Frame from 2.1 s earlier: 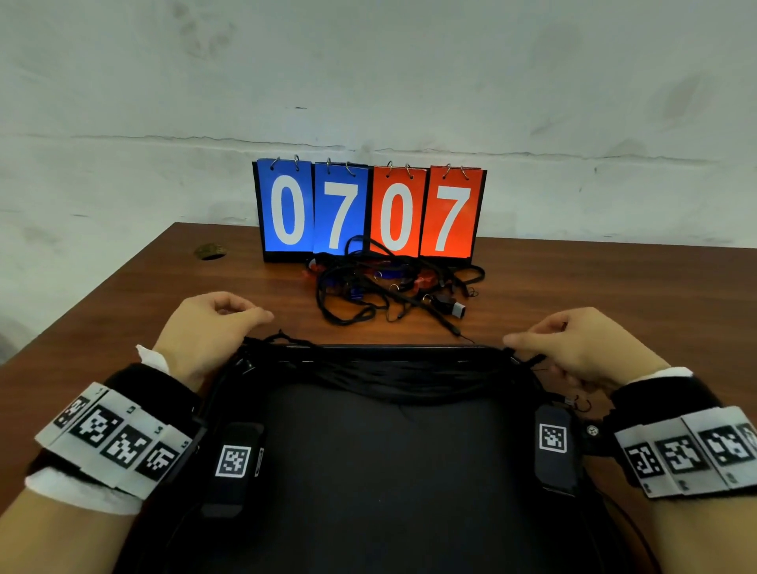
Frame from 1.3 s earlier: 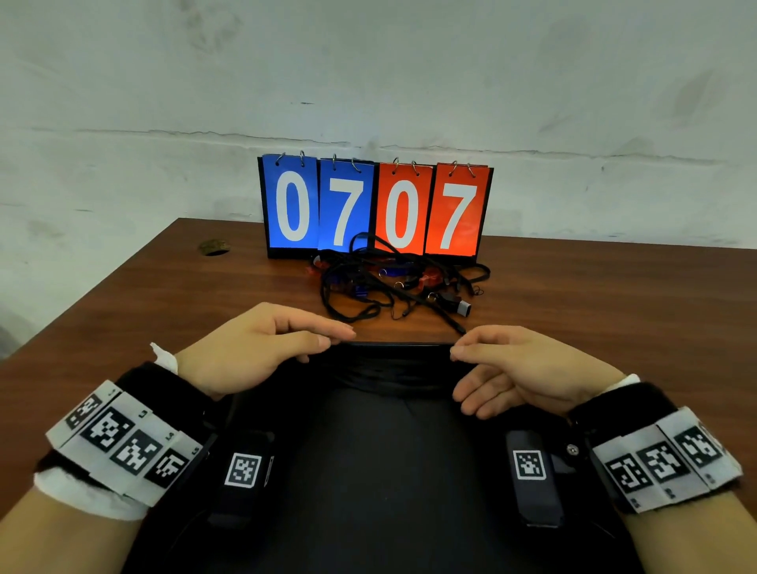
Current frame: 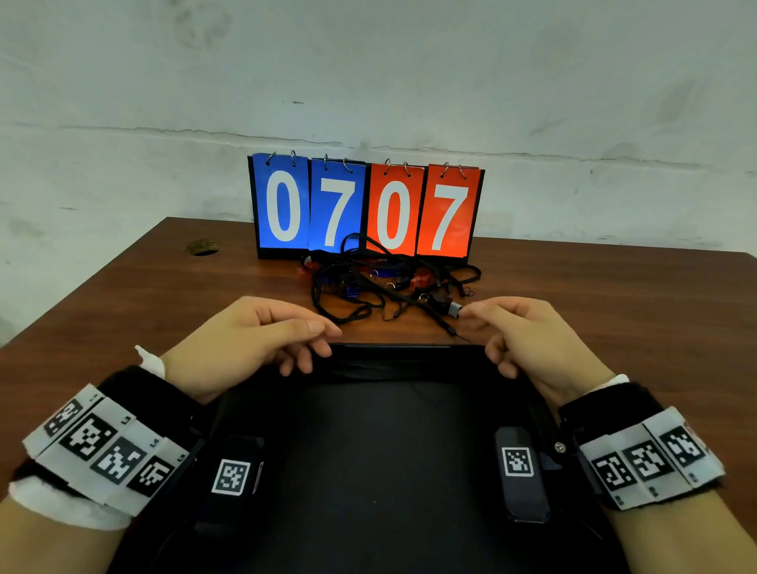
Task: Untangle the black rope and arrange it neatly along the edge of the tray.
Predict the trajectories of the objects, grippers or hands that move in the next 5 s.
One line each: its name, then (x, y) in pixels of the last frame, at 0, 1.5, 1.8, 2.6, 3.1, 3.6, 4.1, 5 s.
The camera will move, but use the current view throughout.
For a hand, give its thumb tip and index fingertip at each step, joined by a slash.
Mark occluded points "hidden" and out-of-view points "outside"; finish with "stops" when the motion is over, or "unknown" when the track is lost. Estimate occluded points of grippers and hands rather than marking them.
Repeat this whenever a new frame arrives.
black lanyard rope: (412, 303) (358, 347) (379, 290) (393, 308) (371, 333) (375, 364) (381, 369) hidden
left hand: (326, 326)/(338, 333) (364, 380)/(381, 382) (300, 281)/(301, 307) (262, 268)/(252, 295) (248, 285)/(238, 277) (236, 294)/(212, 255) (247, 280)/(258, 292) (319, 330)/(330, 344)
right hand: (472, 302)/(460, 315) (429, 360)/(413, 353) (479, 305)/(474, 297) (541, 297)/(541, 307) (530, 351)/(533, 356) (539, 356)/(548, 356) (530, 321)/(534, 324) (420, 314)/(406, 325)

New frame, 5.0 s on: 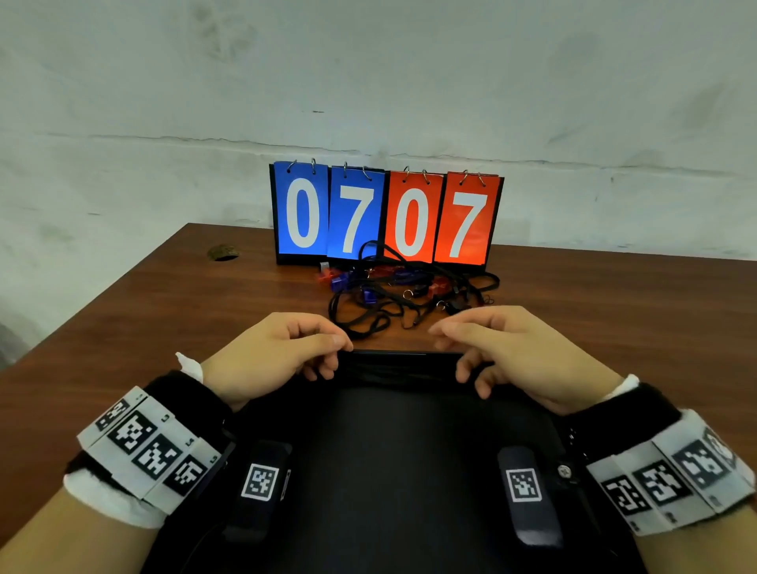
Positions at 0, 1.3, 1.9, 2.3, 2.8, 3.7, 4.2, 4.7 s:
black lanyard rope: (336, 312) (362, 324) (398, 341) (407, 333) (394, 281) (376, 270) (406, 352) (400, 373)
left hand: (340, 337)/(351, 351) (359, 335)/(379, 342) (374, 377)/(376, 398) (332, 381)/(316, 395) (255, 285)/(241, 302) (207, 266)/(219, 271) (245, 308)/(239, 323) (261, 315)/(243, 320)
right hand: (443, 322)/(428, 333) (389, 379)/(357, 343) (414, 382)/(384, 292) (474, 303)/(465, 251) (557, 286)/(546, 258) (565, 266)/(572, 263) (552, 305)/(554, 313) (536, 344)/(544, 349)

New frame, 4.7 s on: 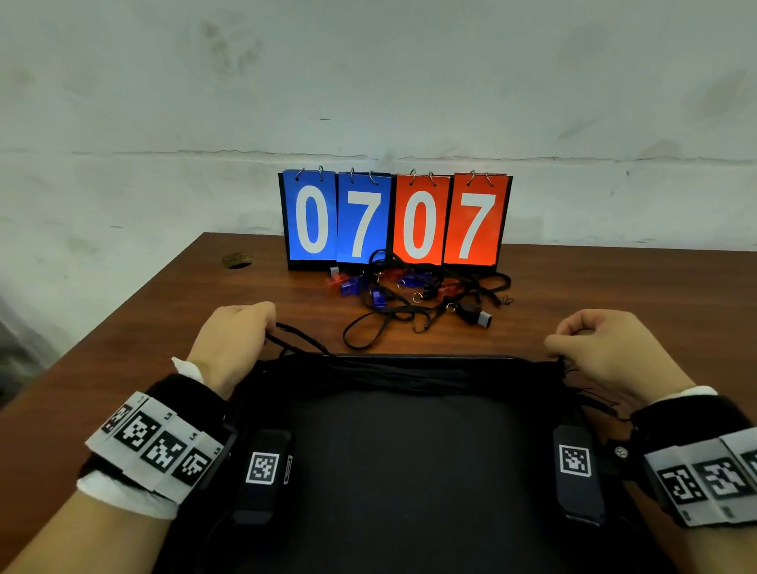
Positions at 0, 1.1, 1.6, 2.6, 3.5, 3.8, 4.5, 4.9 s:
black lanyard rope: (371, 324) (371, 324) (371, 324) (371, 324) (371, 324) (371, 324) (357, 314) (426, 317)
left hand: (271, 322)/(253, 327) (272, 345)/(298, 327) (265, 351)/(293, 326) (254, 348)/(287, 352) (315, 342)/(353, 345) (344, 376)/(374, 382) (339, 366)/(368, 371) (356, 363)/(373, 354)
right hand: (547, 345)/(556, 350) (560, 329)/(569, 374) (497, 321)/(484, 343) (481, 348)/(473, 361) (488, 331)/(474, 343) (440, 313)/(428, 325) (386, 331)/(365, 333) (475, 331)/(435, 317)

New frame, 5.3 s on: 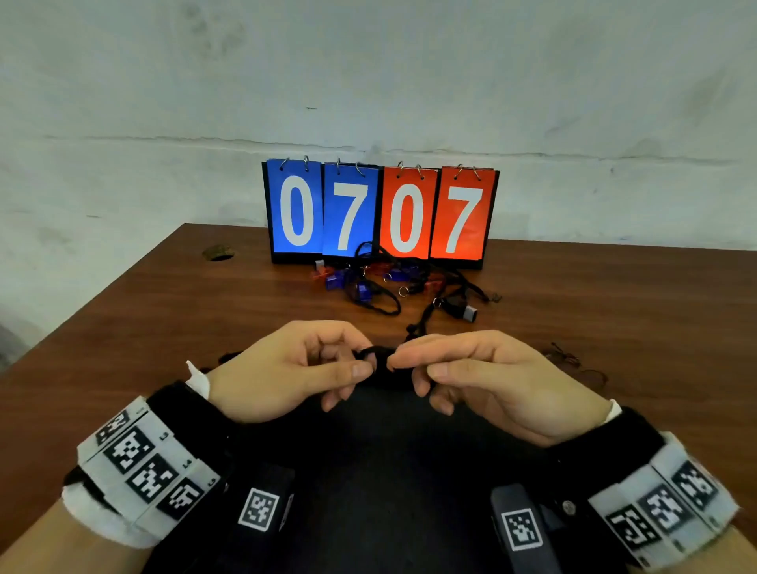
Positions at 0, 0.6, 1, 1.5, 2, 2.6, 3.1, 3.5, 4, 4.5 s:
black lanyard rope: (412, 335) (372, 302) (385, 315) (447, 335) (401, 372) (395, 277) (406, 302) (414, 315) (415, 396) (418, 294)
left hand: (370, 366)/(381, 358) (287, 267)/(299, 284) (261, 272)/(272, 290) (296, 295)/(299, 272) (385, 410)/(415, 379) (235, 240)/(229, 288) (216, 276)/(212, 261) (253, 268)/(253, 283) (377, 402)/(416, 345) (275, 254)/(263, 306)
right hand: (431, 367)/(393, 355) (466, 327)/(460, 341) (530, 276)/(516, 308) (511, 282)/(499, 316) (432, 367)/(410, 383) (542, 273)/(550, 322) (593, 267)/(585, 317) (598, 262)/(596, 281) (428, 395)/(405, 413) (538, 292)/(564, 342)

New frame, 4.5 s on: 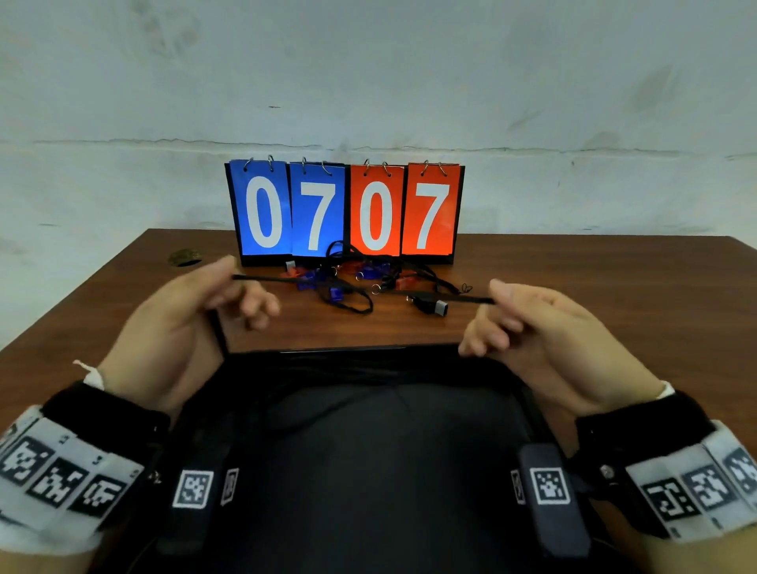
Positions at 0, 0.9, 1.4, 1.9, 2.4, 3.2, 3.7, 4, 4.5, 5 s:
black lanyard rope: (361, 291) (353, 360) (369, 366) (369, 366) hidden hidden hidden hidden hidden hidden
black lanyard rope: (355, 297) (355, 297) (355, 297) (355, 297) (355, 297) (321, 286) (373, 325) (372, 341) (348, 337) (368, 348)
left hand: (232, 257)/(220, 311) (217, 324)/(197, 329) (227, 299)/(199, 293) (288, 334)/(298, 338) (301, 344)/(319, 350) (303, 336)/(318, 347) (311, 350)/(335, 339) (335, 408)/(362, 356) (336, 375)/(361, 376) (312, 349)/(332, 374)
right hand: (494, 284)/(521, 331) (502, 350)/(512, 362) (501, 324)/(502, 335) (540, 285)/(533, 310) (397, 318)/(391, 339) (342, 282)/(323, 281) (407, 338)/(383, 321) (384, 392)/(350, 355) (391, 401)/(341, 310) (368, 390)/(364, 382)

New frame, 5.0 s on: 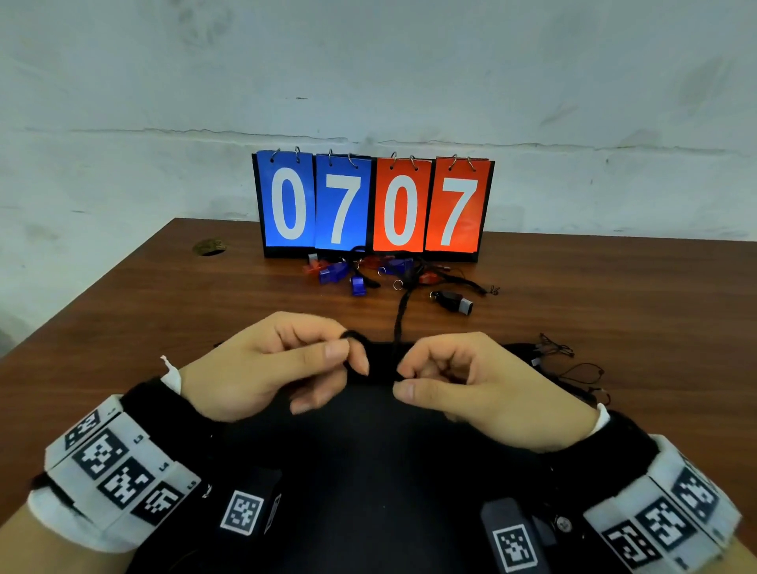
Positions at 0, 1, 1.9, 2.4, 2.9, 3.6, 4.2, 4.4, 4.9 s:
black lanyard rope: (396, 343) (368, 278) (367, 297) (364, 276) (389, 358) (388, 362) hidden hidden hidden
black lanyard rope: (450, 278) (450, 278) (450, 278) (450, 278) (450, 278) (450, 278) (450, 278) (450, 278) (415, 265)
left hand: (342, 342)/(360, 369) (189, 257)/(210, 271) (187, 252)/(188, 282) (180, 258)/(197, 269) (240, 302)/(222, 318) (233, 273)/(218, 259) (327, 361)/(349, 359) (326, 361)/(348, 360) (321, 354)/(349, 356)
right hand: (396, 387)/(391, 379) (549, 258)/(524, 282) (524, 270)/(522, 297) (536, 272)/(530, 285) (545, 327)/(546, 339) (538, 336)/(552, 324) (513, 299)/(493, 296) (496, 300)/(477, 310) (497, 284)/(478, 285)

